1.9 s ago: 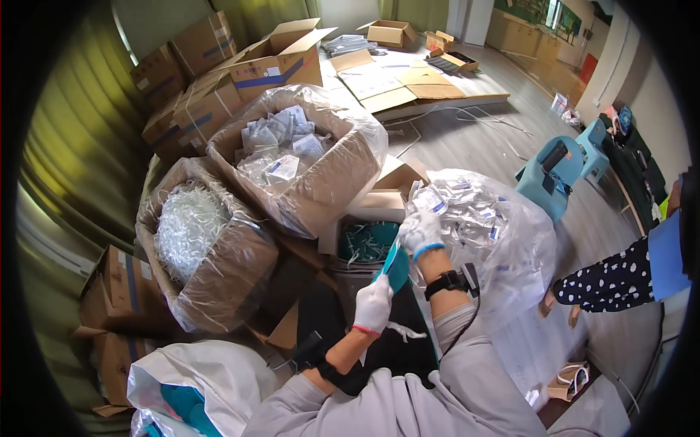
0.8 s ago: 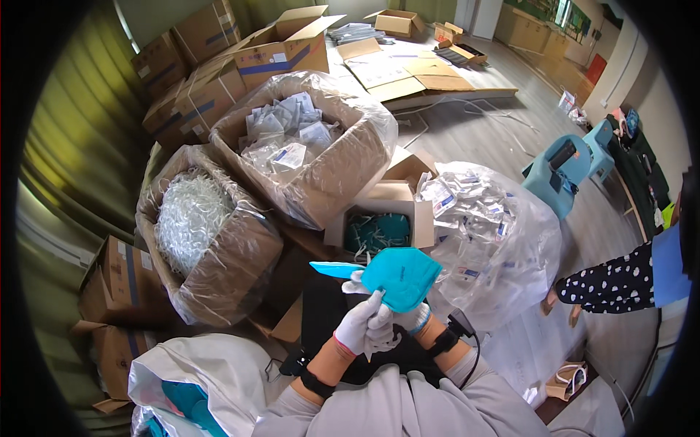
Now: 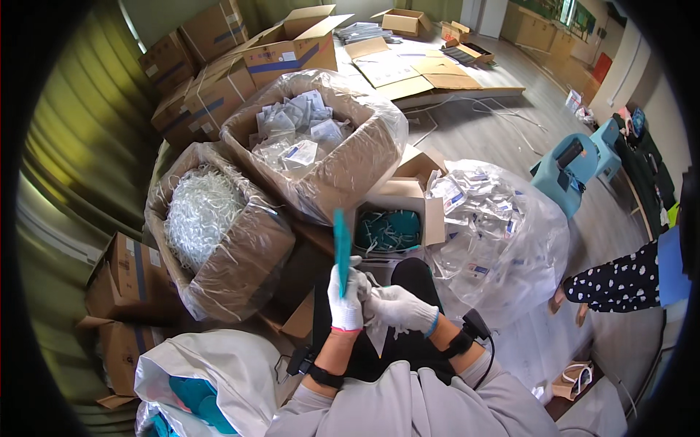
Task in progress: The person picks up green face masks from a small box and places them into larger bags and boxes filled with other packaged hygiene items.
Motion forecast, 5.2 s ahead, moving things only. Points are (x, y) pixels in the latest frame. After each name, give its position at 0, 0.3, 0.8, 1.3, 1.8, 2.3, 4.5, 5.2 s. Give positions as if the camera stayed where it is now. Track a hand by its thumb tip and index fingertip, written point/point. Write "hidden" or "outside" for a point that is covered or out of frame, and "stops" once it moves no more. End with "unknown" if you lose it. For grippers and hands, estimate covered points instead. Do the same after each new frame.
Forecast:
green folded face mask: (341, 251) (338, 254) (369, 259) (390, 299) (361, 298) (327, 303) (397, 318) (191, 402)
green folded face mask: (345, 258) (401, 250) (415, 243) (407, 251) (371, 269) (376, 298) (404, 365) hidden
bunch of white elastic straps: (372, 297) (381, 285) (393, 263) (389, 268) (382, 283) (386, 317) hidden hidden
left hand: (349, 268)/(362, 264) (347, 271)/(353, 265) (361, 292)/(329, 260) (366, 258)/(380, 265) (350, 249)/(349, 273) (348, 264)/(353, 263) (397, 325)/(398, 316) (167, 401)/(171, 405)
right hand: (368, 295)/(366, 307) (393, 257)/(383, 264) (399, 248)/(388, 252) (397, 262)/(383, 263) (374, 287)/(370, 294) (403, 326)/(391, 318) (459, 227)/(466, 242) (462, 238)/(463, 252)

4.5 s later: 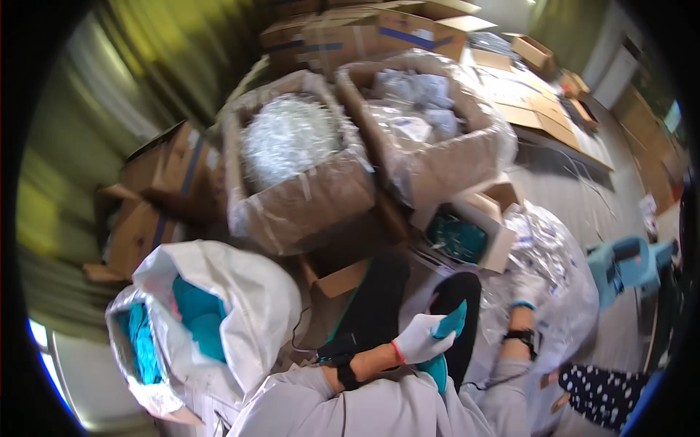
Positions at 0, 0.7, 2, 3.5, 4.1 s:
green folded face mask: (451, 322) (186, 310) hidden hidden hidden
bunch of white elastic straps: hidden hidden (503, 290) (556, 313) (508, 283)
left hand: (448, 330)/(452, 321) (161, 299)/(162, 304) (485, 295)/(484, 293) (382, 267)/(382, 263) (473, 298)/(471, 298)
right hand: (523, 267)/(522, 283) (519, 278)/(515, 291) (523, 264)/(517, 279) (555, 300)/(552, 316) (529, 254)/(524, 259)

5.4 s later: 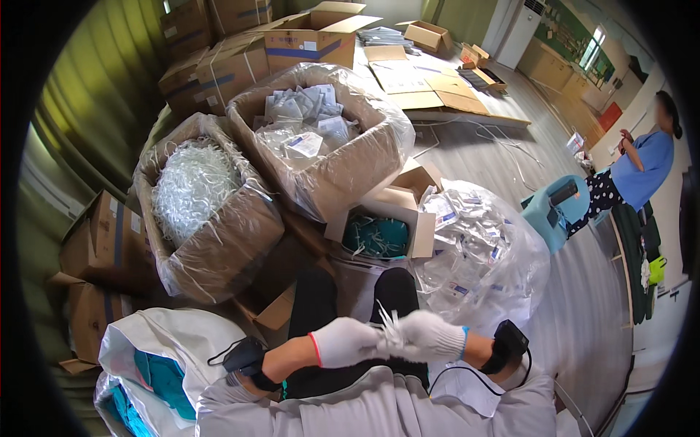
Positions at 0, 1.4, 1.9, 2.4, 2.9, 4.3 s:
bunch of white elastic straps: (389, 332) (371, 285) (308, 267) (190, 222) hidden hidden
left hand: (382, 352)/(381, 348) (370, 292)/(364, 272) (310, 275)/(317, 271) (189, 228)/(198, 226) (303, 295)/(300, 288) (337, 273)/(331, 268)
right hand: (385, 348)/(395, 343) (371, 283)/(355, 291) (394, 304)/(382, 304) (397, 314)/(390, 314) (436, 261)/(426, 258) (381, 231)/(380, 234)

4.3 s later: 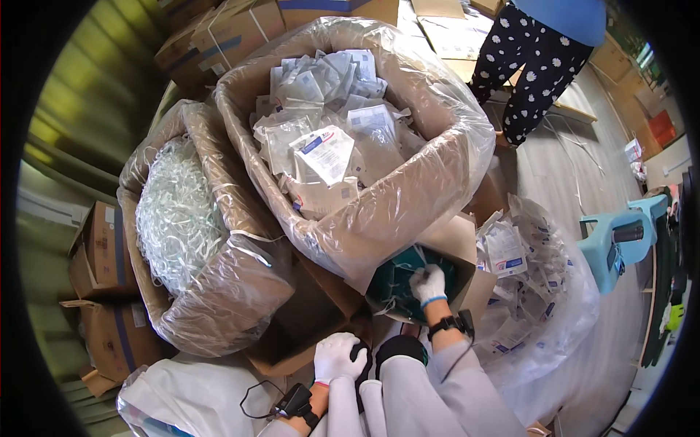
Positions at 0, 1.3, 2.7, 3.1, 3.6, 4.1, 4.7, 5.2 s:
stack of green face masks: (407, 271) (461, 278) (480, 371) (488, 417) (535, 391) (504, 395) (430, 367) (432, 339)
left hand: (364, 352)/(358, 344) (410, 287)/(410, 279) (444, 383)/(448, 369) (453, 416)/(469, 393) (474, 429)/(474, 421) (471, 418)/(479, 380) (393, 338)/(399, 323) (447, 358)/(436, 367)
right hand: (428, 263)/(426, 267) (484, 292)/(480, 284) (474, 404)/(481, 406) (514, 431)/(535, 394) (562, 395)/(563, 374) (536, 401)/(539, 376) (438, 422)/(430, 421) (489, 313)/(474, 318)

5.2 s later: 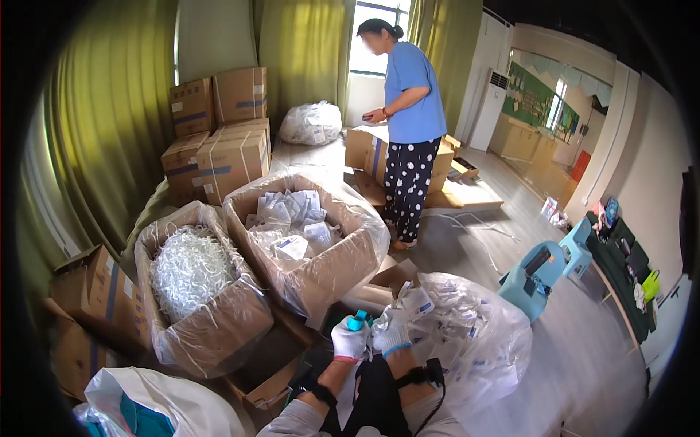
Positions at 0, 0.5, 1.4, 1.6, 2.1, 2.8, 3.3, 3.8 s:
stack of green face masks: (359, 320) (356, 352) (362, 332) (356, 331) (335, 342) (363, 371) (279, 339) (130, 364)
left hand: (368, 322)/(363, 329) (353, 338)/(364, 344) (356, 336)/(352, 328) (347, 334)/(345, 328) (312, 329)/(324, 327) (355, 353)/(354, 359) (273, 344)/(269, 338) (138, 377)/(131, 377)
right hand: (391, 306)/(384, 312) (396, 330)/(388, 325) (379, 336)/(374, 333) (366, 336)/(358, 336) (330, 365)/(329, 375) (406, 304)/(402, 310) (445, 358)/(438, 361) (438, 344)/(435, 348)

